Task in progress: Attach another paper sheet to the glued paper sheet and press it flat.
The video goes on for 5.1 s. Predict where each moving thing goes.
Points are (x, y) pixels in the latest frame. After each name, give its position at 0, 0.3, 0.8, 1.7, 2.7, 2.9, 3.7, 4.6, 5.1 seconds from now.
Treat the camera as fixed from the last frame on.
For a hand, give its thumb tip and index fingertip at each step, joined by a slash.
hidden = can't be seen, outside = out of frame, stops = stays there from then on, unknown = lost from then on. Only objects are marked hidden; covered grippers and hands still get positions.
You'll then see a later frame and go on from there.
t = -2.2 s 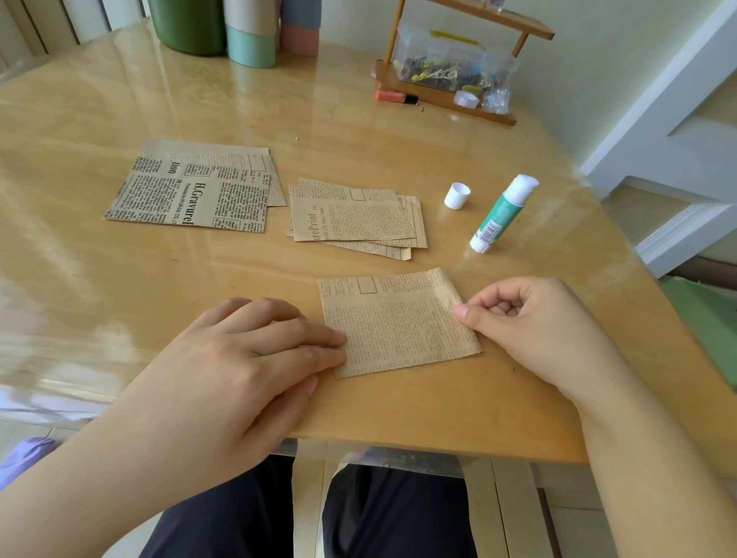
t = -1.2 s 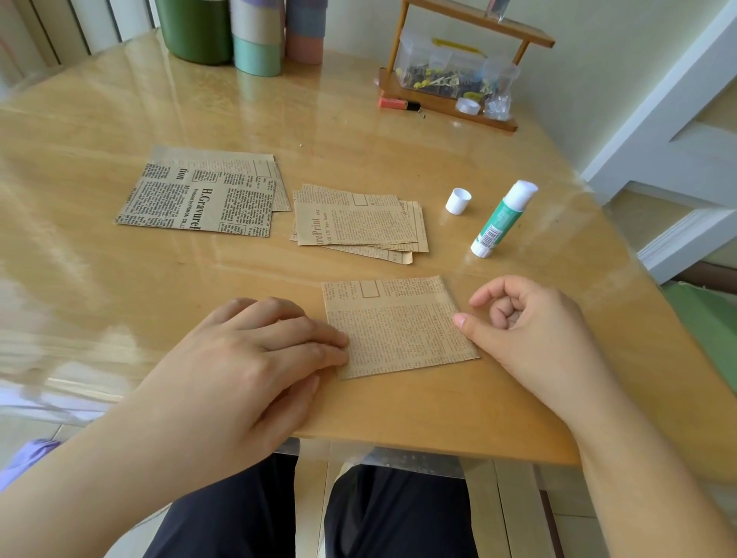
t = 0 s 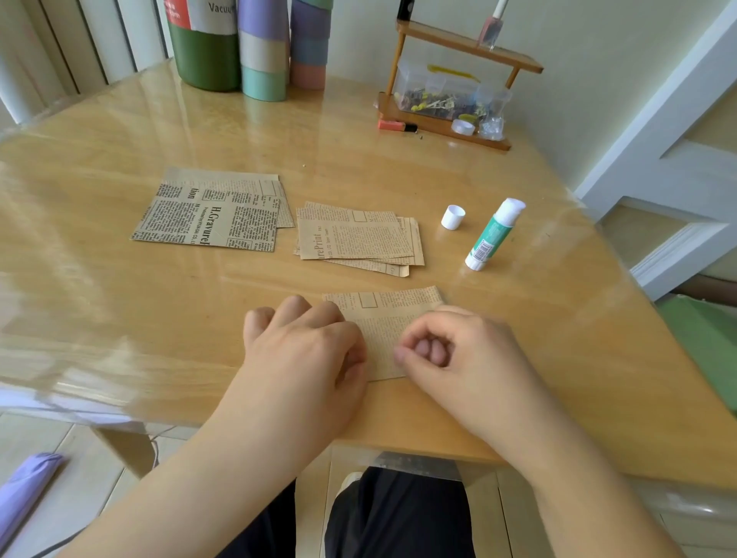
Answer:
left hand: (355, 358)/(350, 375) (356, 354)/(351, 371) (349, 356)/(353, 367) (353, 313)/(356, 322) (367, 291)/(361, 292) (336, 301)/(332, 309) (339, 278)/(334, 283) (350, 358)/(323, 314) (367, 345)/(361, 299)
right hand: (398, 353)/(401, 361) (404, 352)/(403, 361) (429, 336)/(432, 347) (412, 322)/(412, 331) (381, 312)/(379, 318) (437, 306)/(438, 314) (428, 295)/(429, 302) (434, 334)/(425, 274) (406, 347)/(399, 268)

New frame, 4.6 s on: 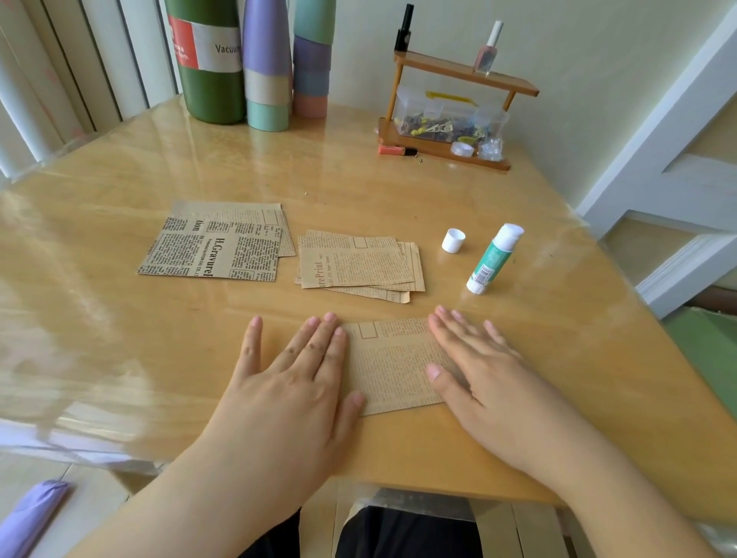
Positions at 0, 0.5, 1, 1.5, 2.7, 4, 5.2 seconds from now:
left hand: (351, 389)/(324, 344) (368, 377)/(362, 328) (352, 376)/(328, 346) (385, 389)/(396, 304) (360, 380)/(365, 295) (388, 383)/(400, 300) (365, 394)/(371, 301)
right hand: (434, 365)/(425, 301) (405, 381)/(398, 298) (433, 377)/(438, 310) (393, 379)/(390, 307) (430, 374)/(433, 309) (395, 368)/(399, 301) (442, 383)/(449, 311)

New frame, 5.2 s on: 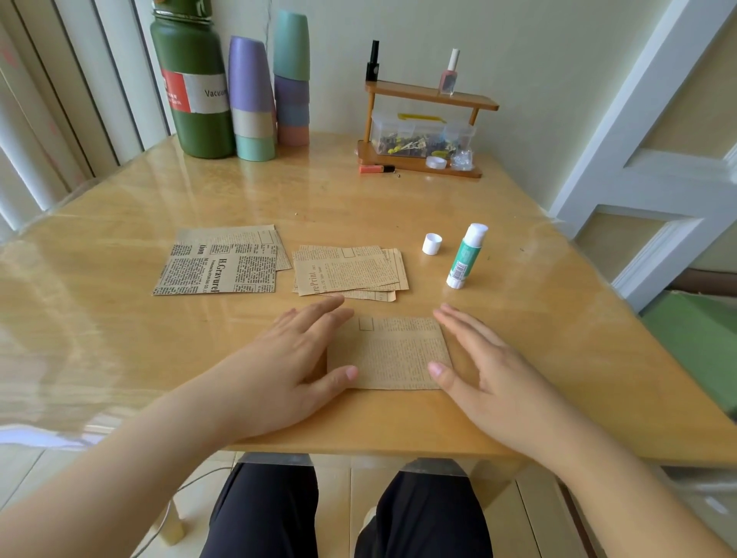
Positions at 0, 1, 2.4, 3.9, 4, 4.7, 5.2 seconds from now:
double-layer brown newsprint sheet: (386, 352) (391, 284) (375, 339) (381, 338) stops
left hand: (359, 370)/(360, 299) (342, 287)/(350, 249) (378, 342)/(371, 289) (354, 336)/(357, 276) (373, 338)/(368, 279) (357, 351)/(348, 284) (358, 361)/(350, 281)
right hand: (426, 361)/(428, 301) (444, 301)/(440, 295) (380, 342)/(368, 294) (403, 326)/(400, 277) (384, 333)/(384, 283) (409, 339)/(412, 292) (422, 324)/(425, 271)

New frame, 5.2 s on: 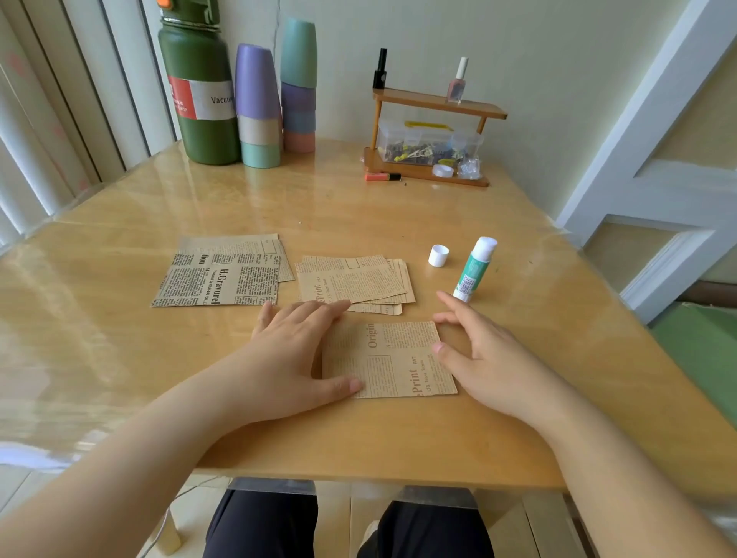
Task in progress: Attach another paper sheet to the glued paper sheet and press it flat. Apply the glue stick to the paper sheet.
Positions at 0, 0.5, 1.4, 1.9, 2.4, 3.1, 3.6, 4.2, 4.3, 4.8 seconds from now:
double-layer brown newsprint sheet: (387, 358) (390, 343) (220, 285) (212, 283) stops
brown newsprint sheet: (351, 285) (351, 285) (346, 283) (335, 281) (337, 288) (368, 369) stops
green and white glue stick: (474, 269) (474, 269) (474, 269) (474, 269) (474, 269) (478, 261) (472, 317) (438, 326) (432, 320) (425, 306)
left hand: (361, 382)/(353, 295) (368, 363)/(342, 266) (167, 286)/(157, 240) (319, 282)/(330, 269) (301, 294)/(308, 302) (335, 414)/(333, 407) (376, 399)/(387, 370) (359, 394)/(385, 377) stops
right hand: (428, 342)/(431, 286) (431, 320)/(448, 260) (332, 303)/(334, 252) (334, 285)/(341, 276) (472, 290)/(484, 296) (457, 266)/(457, 257) (452, 321)/(454, 313) (417, 329)/(429, 338) (412, 323)/(424, 329) (405, 307)/(418, 315)

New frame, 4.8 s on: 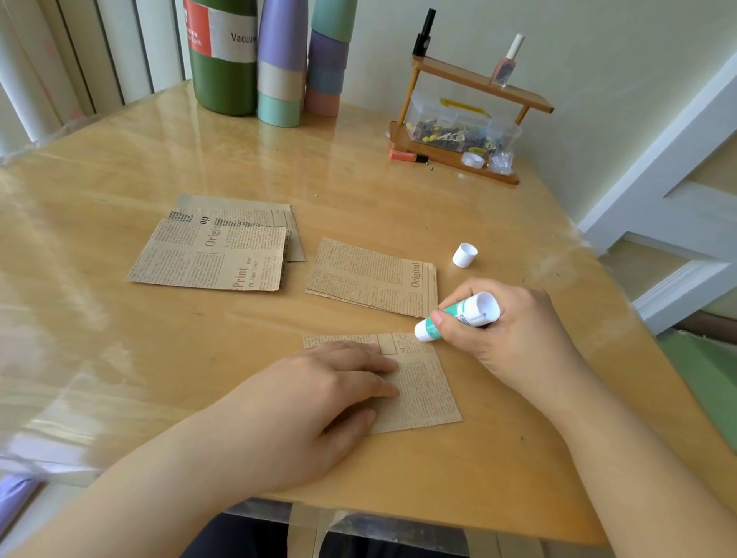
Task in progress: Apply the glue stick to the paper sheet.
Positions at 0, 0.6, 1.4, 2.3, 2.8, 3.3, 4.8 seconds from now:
green and white glue stick: (456, 318) (463, 340) (464, 357) (452, 359) (417, 316) (440, 354) (411, 338)
left hand: (370, 410)/(399, 392) (373, 411)/(384, 386) (373, 410)/(379, 387) (373, 410)/(378, 387) (373, 409)/(381, 387) (374, 409)/(378, 384) (330, 409)/(323, 377)
right hand: (433, 315)/(447, 327) (438, 340)/(451, 350) (438, 358)/(452, 368) (424, 362)/(441, 372) (393, 316)/(408, 328) (413, 356)/(427, 363) (384, 342)/(398, 351)

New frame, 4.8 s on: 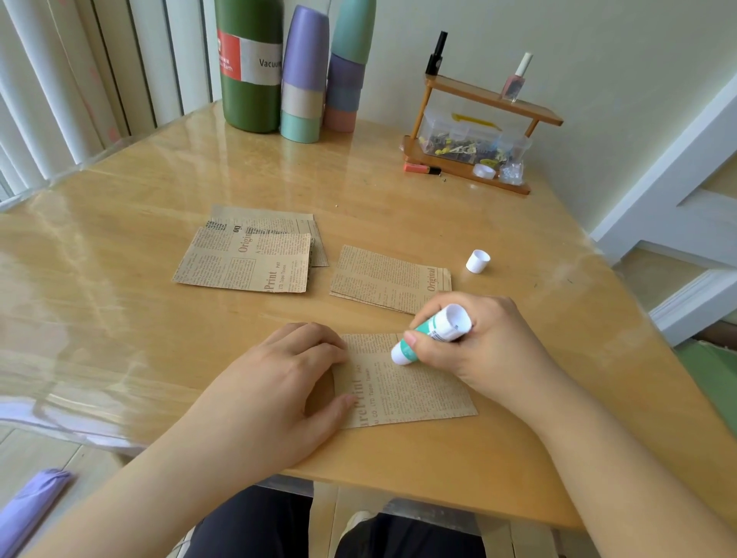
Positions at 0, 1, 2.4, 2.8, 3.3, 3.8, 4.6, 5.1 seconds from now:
green and white glue stick: (430, 335) (427, 346) (378, 309) (410, 351) (374, 318) (387, 340) (364, 331) (384, 405)
left hand: (356, 398)/(348, 371) (350, 395)/(344, 374) (344, 390)/(334, 378) (339, 388)/(332, 378) (339, 391)/(324, 380) (340, 391)/(315, 384) (313, 374)/(313, 382) (327, 386)/(329, 393)
right hand: (405, 338)/(417, 347) (400, 351)/(413, 357) (354, 312)/(370, 322) (383, 358)/(398, 362) (348, 324)/(363, 331) (361, 347)/(375, 352) (337, 339)/(350, 344) (356, 429)/(367, 413)

